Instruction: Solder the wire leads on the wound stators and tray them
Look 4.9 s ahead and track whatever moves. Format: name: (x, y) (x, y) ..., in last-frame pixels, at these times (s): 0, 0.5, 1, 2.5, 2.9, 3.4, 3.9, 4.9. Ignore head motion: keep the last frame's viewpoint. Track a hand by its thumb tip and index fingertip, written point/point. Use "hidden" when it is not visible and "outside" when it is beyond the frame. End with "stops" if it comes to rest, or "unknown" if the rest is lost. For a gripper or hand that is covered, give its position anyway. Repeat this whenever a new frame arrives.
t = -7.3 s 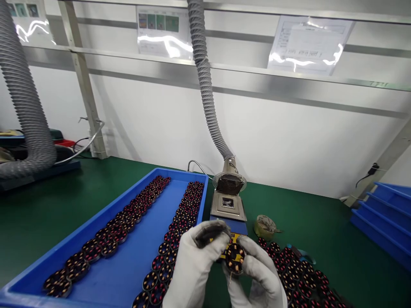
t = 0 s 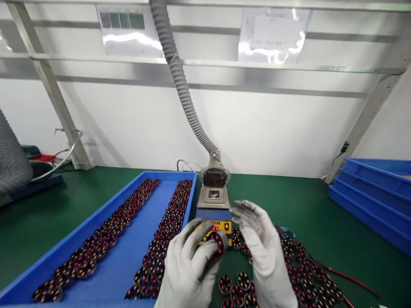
wound stator with red coils: (216, 243) (234, 233) (227, 244) (218, 240) (214, 239) (217, 238) (212, 236) (212, 238)
left hand: (209, 254)/(216, 247) (227, 244)/(229, 219) (220, 244)/(227, 232) (219, 262)/(222, 226) (209, 241)/(215, 230) (219, 242)/(220, 228) (221, 241)/(224, 225) (192, 225)/(191, 222)
right hand: (246, 226)/(242, 208) (249, 240)/(236, 227) (240, 238)/(234, 239) (225, 231)/(215, 225) (223, 229)/(214, 228) (225, 233)/(218, 227) (219, 231)/(213, 225) (220, 230)/(207, 228)

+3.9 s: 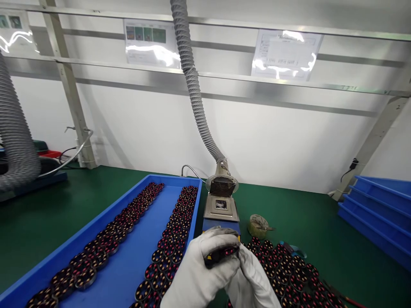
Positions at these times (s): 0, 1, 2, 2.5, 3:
wound stator with red coils: (231, 253) (231, 255) (231, 249) (240, 259) (241, 258)
left hand: (241, 259)/(243, 242) (213, 240)/(210, 235) (216, 248)/(216, 238) (215, 235)/(216, 220) (220, 232)/(219, 222)
right hand: (241, 248)/(231, 240) (241, 247)/(225, 243) (237, 251)/(230, 234) (237, 264)/(248, 253) (238, 258)/(247, 257)

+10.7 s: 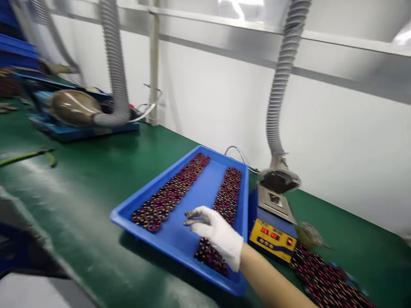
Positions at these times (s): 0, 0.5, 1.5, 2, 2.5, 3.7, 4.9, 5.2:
wound stator with copper coils: hidden outside outside (408, 303) (381, 273) (369, 276) (377, 280) (374, 279)

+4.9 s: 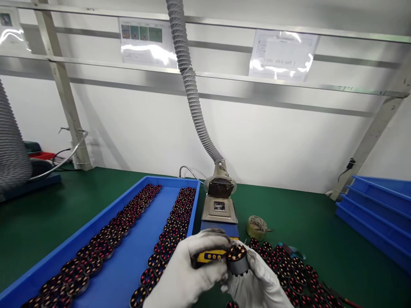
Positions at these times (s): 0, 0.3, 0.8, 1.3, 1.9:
wound stator with copper coils: (237, 258) (237, 258) (237, 261) (222, 268) (232, 265)
left hand: (228, 263)/(228, 245) (221, 254)/(223, 241) (210, 241)/(209, 237) (223, 243)/(230, 239) (221, 242)/(213, 235)
right hand: (245, 253)/(230, 243) (246, 260)/(229, 241) (248, 262)/(228, 246) unknown

